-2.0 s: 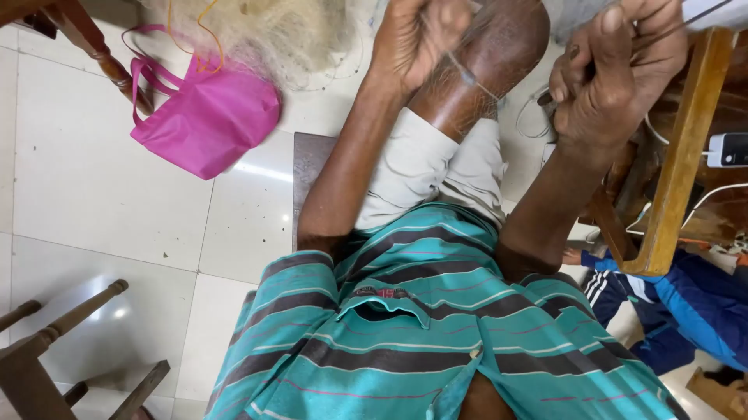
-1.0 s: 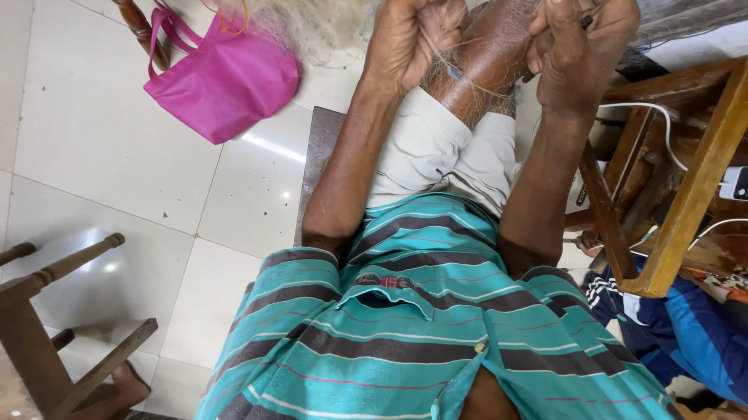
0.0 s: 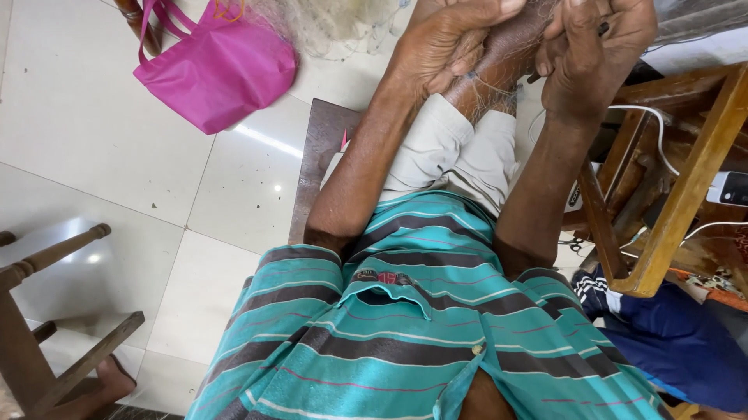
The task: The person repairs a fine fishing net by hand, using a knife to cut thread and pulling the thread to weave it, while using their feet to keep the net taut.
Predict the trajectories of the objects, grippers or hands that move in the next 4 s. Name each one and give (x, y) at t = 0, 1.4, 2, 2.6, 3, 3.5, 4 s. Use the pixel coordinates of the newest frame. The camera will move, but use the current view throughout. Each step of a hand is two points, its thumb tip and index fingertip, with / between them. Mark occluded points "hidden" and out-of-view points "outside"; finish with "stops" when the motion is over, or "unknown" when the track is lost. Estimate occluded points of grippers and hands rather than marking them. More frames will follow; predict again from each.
fine translucent fishing net: (505, 52) (477, 54) (496, 54) (513, 51) (530, 44) (536, 54) (497, 47)
small dark knife: (567, 54) (592, 79) (628, 76) (639, 79) (642, 89) (621, 87) (578, 59)
left hand: (503, 10)/(505, 15) (400, 49)/(402, 15) (446, 10)/(429, 17) (485, 32)/outside (453, 88)/outside outside (435, 2)/(461, 2)
right hand: outside (626, 5)/(621, 51) (648, 25)/(647, 36) (650, 27)/(651, 39) (655, 38)/(648, 51) (638, 28)/(628, 39) outside/(598, 2)

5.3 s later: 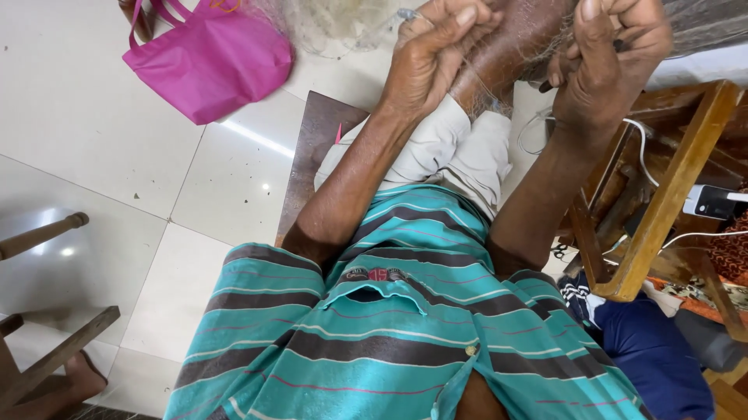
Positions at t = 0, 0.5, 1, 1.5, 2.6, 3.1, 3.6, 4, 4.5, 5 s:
fine translucent fishing net: (508, 49) (503, 59) (504, 58) (504, 61) (505, 53) (502, 58) (496, 56) (494, 53) (490, 53) (501, 52)
small dark knife: (579, 68) (566, 57) (569, 55) (571, 56) (541, 91) (529, 80) hidden hidden hidden hidden
left hand: (465, 21)/(480, 9) (500, 9)/(503, 13) (501, 34)/(512, 26) (510, 40)/(516, 43) (501, 14)/(516, 20) (519, 27)/(526, 34) outside/(498, 4) outside outside/(496, 9) (509, 1)/(521, 11)
right hand: (595, 2)/(585, 27) outside/(569, 20) (580, 1)/(583, 17) outside (599, 17)/(581, 34) (557, 5)/(551, 12) (567, 7)/(563, 20) (558, 7)/(555, 13) (549, 12)/(547, 24) (560, 14)/(554, 25)

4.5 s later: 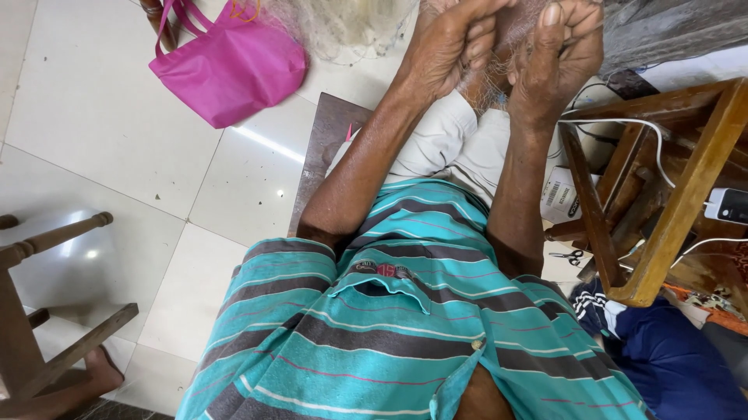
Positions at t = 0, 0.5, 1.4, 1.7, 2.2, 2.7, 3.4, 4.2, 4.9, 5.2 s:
fine translucent fishing net: (496, 56) (506, 55) (519, 61) (523, 64) (524, 64) (524, 63) (539, 59) (534, 66) (526, 62) (540, 60)
small dark knife: hidden hidden hidden hidden hidden (558, 89) (613, 55) (578, 64) (599, 77) (608, 82)
left hand: (495, 3)/(501, 13) (513, 4)/(525, 14) (501, 1)/(506, 12) outside/(493, 19) (521, 2)/(526, 14) (554, 15)/(552, 31) (583, 31)/(592, 26) (578, 35)/(596, 37) (563, 28)/(559, 37) (538, 12)/(550, 23)
right hand: (553, 14)/(552, 26) (564, 16)/(559, 27) (601, 33)/(592, 45) (606, 24)/(600, 34) (607, 23)/(601, 30) (617, 29)/(613, 14) (596, 68)/(582, 70) (610, 44)/(566, 68) (569, 66)/(543, 96) (619, 31)/(625, 37)

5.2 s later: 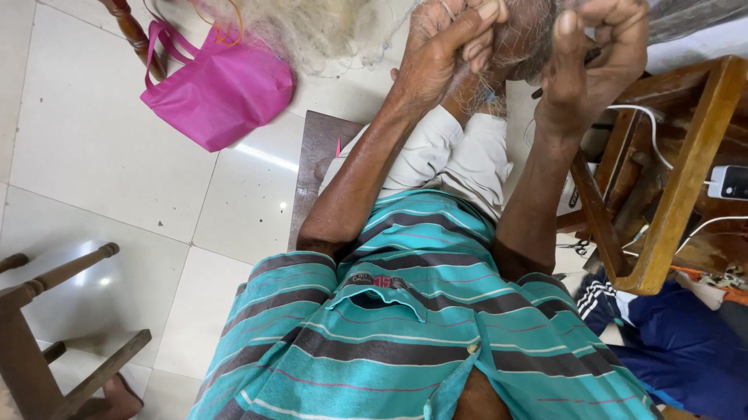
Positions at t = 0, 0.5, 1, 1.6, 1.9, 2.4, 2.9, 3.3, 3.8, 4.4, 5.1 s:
fine translucent fishing net: (500, 56) (480, 57) (483, 57) (481, 62) (476, 63) (476, 60) (474, 59) (472, 60) (470, 61) (486, 52) (488, 62)
small dark knife: (570, 70) (525, 77) (511, 86) (510, 77) (512, 62) (510, 63) (500, 80) (499, 79) (525, 78) (560, 77) (543, 68)
left hand: (489, 11)/(504, 19) (460, 4)/(474, 15) (471, 14)/(466, 28) (474, 21)/(475, 25) (468, 13)/(483, 10) (453, 3)/(471, 9) (452, 5)/(441, 36) (473, 14)/(479, 23) (472, 16)/(492, 33) (456, 4)/(506, 3) (491, 26)/(493, 43)
right hand: (572, 20)/(581, 23) (514, 16)/(511, 20) (540, 17)/(541, 31) (539, 16)/(538, 28) (527, 14)/(527, 28) (522, 18)/(523, 31) (528, 19)/(531, 33) (526, 19)/(528, 34) (517, 18)/(517, 24) (539, 31)/(568, 21) (534, 26)/(537, 29)

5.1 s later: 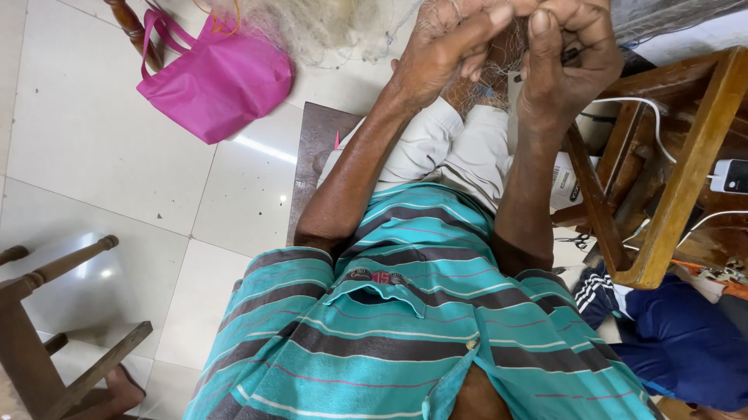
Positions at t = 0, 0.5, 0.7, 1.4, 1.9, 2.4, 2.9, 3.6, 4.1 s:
fine translucent fishing net: (493, 56) (483, 57) (483, 58) (473, 53) (472, 55) (471, 58) (474, 55) (477, 54) (479, 61)
small dark knife: (549, 63) (548, 50) (550, 51) (523, 24) (512, 43) (511, 50) (531, 55) hidden hidden
left hand: (497, 19)/(498, 37) (502, 21)/(513, 10) (503, 20)/(509, 19) (498, 18)/(499, 22) (501, 18)/(503, 35) (500, 22)/(503, 39) (438, 1)/(433, 32) (435, 10)/(434, 18) (466, 31)/(477, 13)
right hand: (540, 20)/(543, 23) (532, 25)/(532, 30) (533, 22)/(535, 28) (511, 29)/outside (529, 23)/(501, 51) (528, 26)/(506, 66) (507, 14)/(520, 16) (522, 21)/(525, 24) (519, 26)/(522, 36)

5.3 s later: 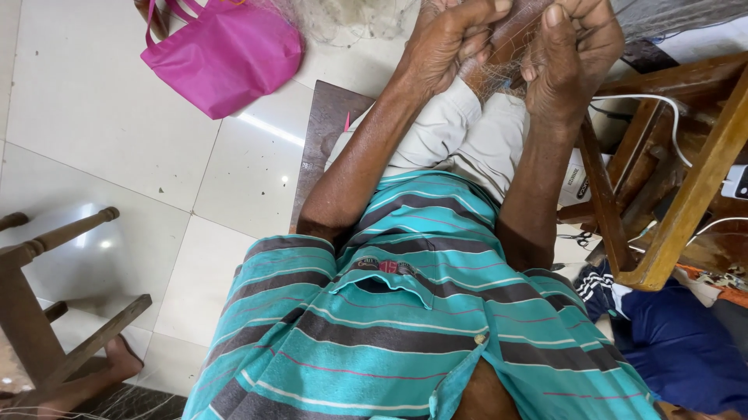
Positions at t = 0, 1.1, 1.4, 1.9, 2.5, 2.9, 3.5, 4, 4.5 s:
fine translucent fishing net: (503, 49) (497, 60) (494, 55) (472, 43) (464, 51) (463, 51) (464, 53) (468, 53) (509, 62)
small dark knife: hidden hidden hidden (579, 90) (549, 35) (539, 42) (545, 83) (540, 88) (557, 102)
left hand: (499, 10)/(488, 26) (501, 42)/(509, 35) (496, 30)/(504, 23) (509, 39)/(516, 36) (521, 43)/(529, 27) (520, 45)/(530, 53) (522, 55)/(535, 43) (532, 62)/(531, 70) (505, 38)/(523, 24)
right hand: (554, 16)/(554, 23) (553, 19)/(551, 25) (550, 19)/(552, 23) (666, 24)/outside (526, 39)/(523, 23) (549, 41)/(531, 75) (563, 46)/(533, 80) (550, 52)/(526, 85) (563, 52)/(564, 59)

